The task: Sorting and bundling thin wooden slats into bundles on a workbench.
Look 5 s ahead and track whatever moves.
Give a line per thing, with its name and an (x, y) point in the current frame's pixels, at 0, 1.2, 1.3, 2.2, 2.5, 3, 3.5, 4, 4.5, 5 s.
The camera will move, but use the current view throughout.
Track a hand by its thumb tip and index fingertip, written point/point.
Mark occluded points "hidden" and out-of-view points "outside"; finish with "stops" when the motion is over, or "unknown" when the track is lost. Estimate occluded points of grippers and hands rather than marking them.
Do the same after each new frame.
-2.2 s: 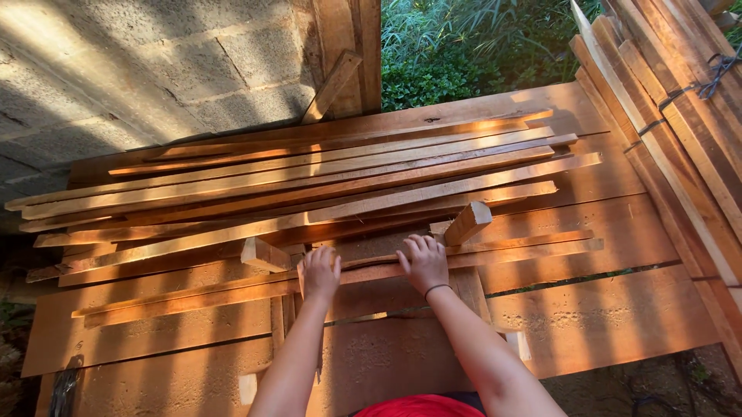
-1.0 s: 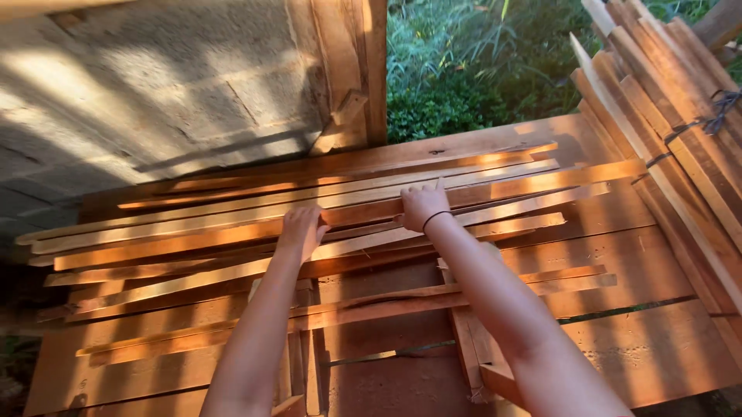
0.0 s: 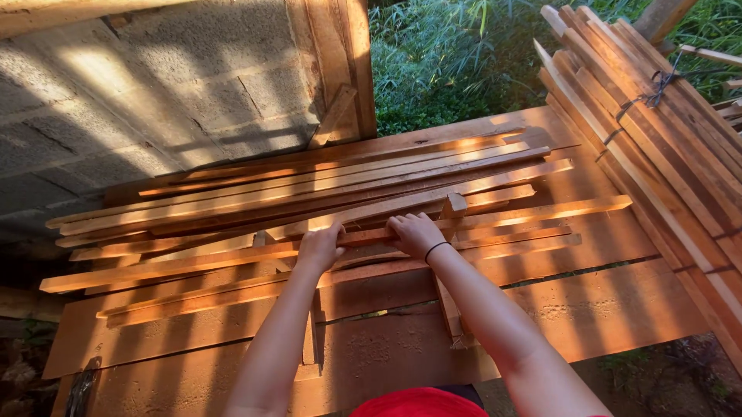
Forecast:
orange-brown wooden slat: (354, 239) (357, 263) (360, 266) (366, 294) (365, 294) (365, 285) stops
brown wooden slat: (334, 163) (334, 163) (334, 163) (334, 163) (334, 163) (334, 163) (334, 163) (345, 170) (353, 180) (355, 215)
left hand: (342, 251)/(340, 235) (359, 280)/(355, 260) (360, 282)/(355, 260) (360, 310)/(357, 293) (367, 297)/(354, 299) (335, 219)/(330, 218) (328, 168)/(317, 166) (326, 183)/(317, 173) (349, 194)/(344, 175) (342, 224)/(329, 214)
right hand: (394, 247)/(394, 229) (391, 275)/(388, 244) (385, 280)/(388, 244) (406, 302)/(401, 280) (389, 283)/(399, 273) (376, 209)/(383, 205) (368, 165)/(378, 154) (374, 175)/(380, 159) (373, 190)/(383, 174) (383, 222)/(389, 202)

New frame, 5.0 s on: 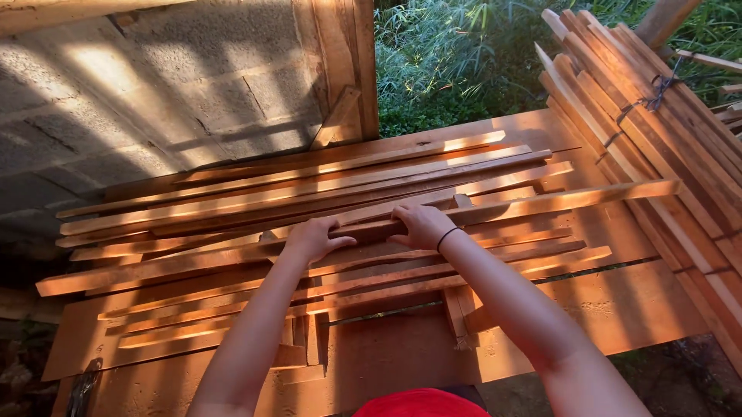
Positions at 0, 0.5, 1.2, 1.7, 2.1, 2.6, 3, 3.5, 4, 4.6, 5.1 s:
brown wooden slat: (365, 234) (354, 256) (368, 280) (368, 278) (372, 288) (375, 300) (376, 307) (379, 326) (383, 335) (380, 342) (379, 344)
left hand: (352, 242)/(338, 232) (353, 267)/(352, 253) (355, 275)/(349, 281) (356, 285)/(349, 278) (360, 293)/(352, 284) (365, 313)/(354, 299) (365, 322)/(353, 305) (361, 337)/(357, 320) (366, 343)/(355, 329) (363, 353)/(361, 341) (359, 334)/(354, 317)
right hand: (393, 241)/(398, 220) (396, 261)/(393, 248) (392, 283)/(393, 269) (386, 286)/(391, 267) (389, 292)/(393, 272) (393, 307)/(397, 290) (397, 310)/(399, 294) (405, 329)/(402, 308) (408, 337)/(411, 316) (415, 345)/(412, 330) (414, 327)/(419, 304)

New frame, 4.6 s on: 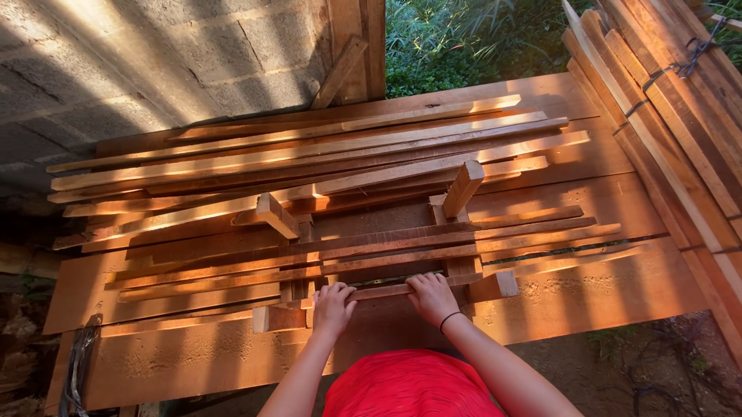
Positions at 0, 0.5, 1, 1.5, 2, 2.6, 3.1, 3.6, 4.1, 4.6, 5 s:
reddish wooden slat: (354, 251) (354, 251) (354, 251) (354, 251) (354, 251) (354, 251) (354, 251) (354, 251) (349, 263) (349, 277) (351, 273)
orange-brown wooden slat: (371, 263) (371, 263) (370, 273) (370, 282) stops
left hand: (355, 302)/(355, 290) (352, 284)/(348, 266) (359, 287)/(348, 280) (349, 285)/(342, 278) (347, 282)/(342, 280) (351, 288)/(341, 281) (356, 292)/(349, 282) (347, 267)/(336, 250) (349, 274)/(336, 255) (344, 274)/(341, 275) (345, 274)/(342, 272)
right hand: (409, 296)/(407, 282) (408, 278)/(415, 256) (412, 272)/(423, 269) (418, 277)/(426, 263) (418, 272)/(426, 267) (414, 277)/(426, 268) (417, 288)/(422, 269) (410, 257)/(420, 235) (412, 263)/(421, 241) (415, 264)/(421, 260) (416, 271)/(421, 257)

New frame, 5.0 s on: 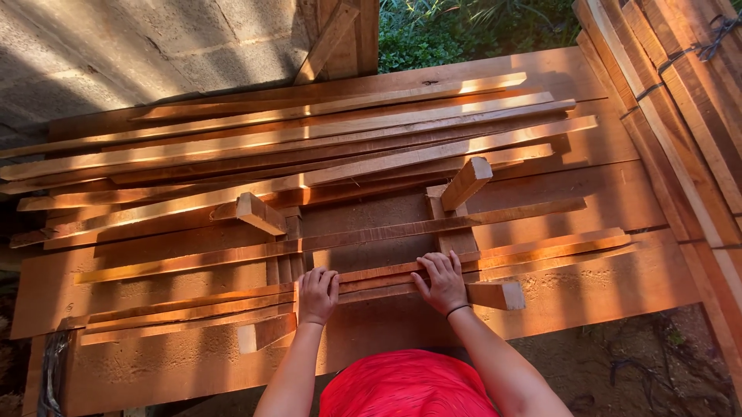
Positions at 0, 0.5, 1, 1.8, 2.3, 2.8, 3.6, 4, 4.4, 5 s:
thin bowed wooden slat: (334, 240) (334, 240) (336, 250) (334, 270) (331, 261) stops
long pale wooden slat: (325, 176) (325, 176) (325, 176) (325, 176) (325, 176) (329, 174) (338, 164) (350, 142) (347, 197) (343, 207)
left hand: (338, 277)/(336, 274) (336, 257)/(334, 258) (335, 253)/(320, 237) (337, 265)/(332, 273) (338, 230)/(334, 229) (313, 189)/(305, 169) (306, 176)/(300, 160) (305, 160)/(300, 129) (316, 217)/(317, 187) (328, 222)/(332, 207)
right hand: (413, 273)/(418, 258) (409, 252)/(418, 248) (409, 246)/(420, 228) (410, 253)/(420, 255) (393, 213)/(400, 214) (383, 173)/(390, 146) (390, 157)/(393, 139) (393, 156)/(402, 116) (386, 217)/(389, 190) (380, 212)/(383, 201)

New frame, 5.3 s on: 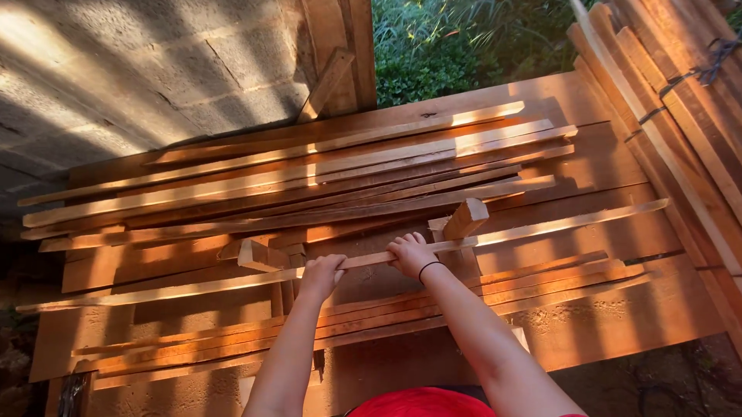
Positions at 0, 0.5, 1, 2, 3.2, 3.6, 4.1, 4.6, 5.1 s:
long pale wooden slat: (357, 261) (360, 266) (361, 278) (364, 292) (372, 316) (372, 327) (375, 335) (375, 341) (374, 341)
left hand: (342, 274)/(345, 259) (352, 272)/(344, 262) (353, 287)/(347, 270) (352, 291)/(350, 288) (365, 317)/(360, 296) (369, 327)/(364, 318) (375, 335)/(367, 317) (367, 340)/(368, 320) (371, 345)/(373, 326)
right hand: (389, 265)/(392, 251) (382, 261)/(387, 257) (390, 278)/(392, 261) (396, 285)/(400, 277) (402, 313)/(406, 291) (406, 329)/(410, 311) (409, 335)/(413, 316) (414, 338)/(410, 318) (419, 338)/(414, 325)

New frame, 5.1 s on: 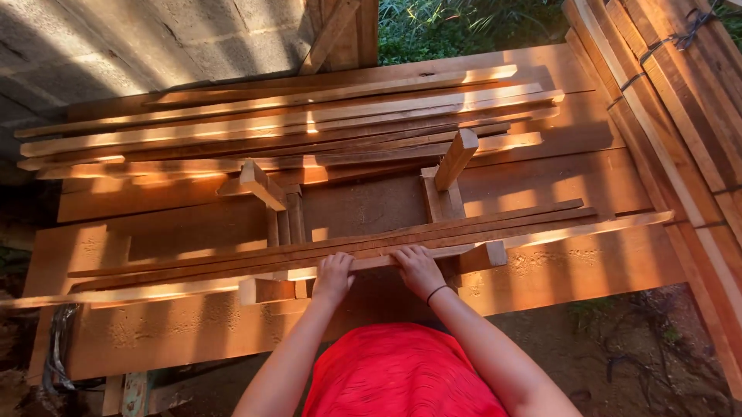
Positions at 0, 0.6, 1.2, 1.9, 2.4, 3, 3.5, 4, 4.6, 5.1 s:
tapered wooden slat: (296, 161) (296, 161) (294, 163) (326, 112) (367, 133) (344, 182) (340, 202) (351, 198) (357, 208) (359, 214)
left hand: (352, 279)/(354, 261) (357, 246)/(350, 243) (316, 179)/(312, 161) (319, 136)/(319, 121) (312, 162)/(310, 145) (334, 192)/(336, 185) (340, 213)/(340, 206) (351, 207)/(341, 203) (351, 219)/(343, 209) (349, 224)/(343, 217)
right hand: (397, 268)/(393, 255) (381, 244)/(385, 229) (379, 171)/(380, 152) (361, 129)/(378, 104) (406, 142)/(423, 130) (387, 182)/(390, 174) (383, 207)/(386, 200) (386, 204)/(393, 199) (382, 210)/(392, 200) (381, 219)/(398, 209)

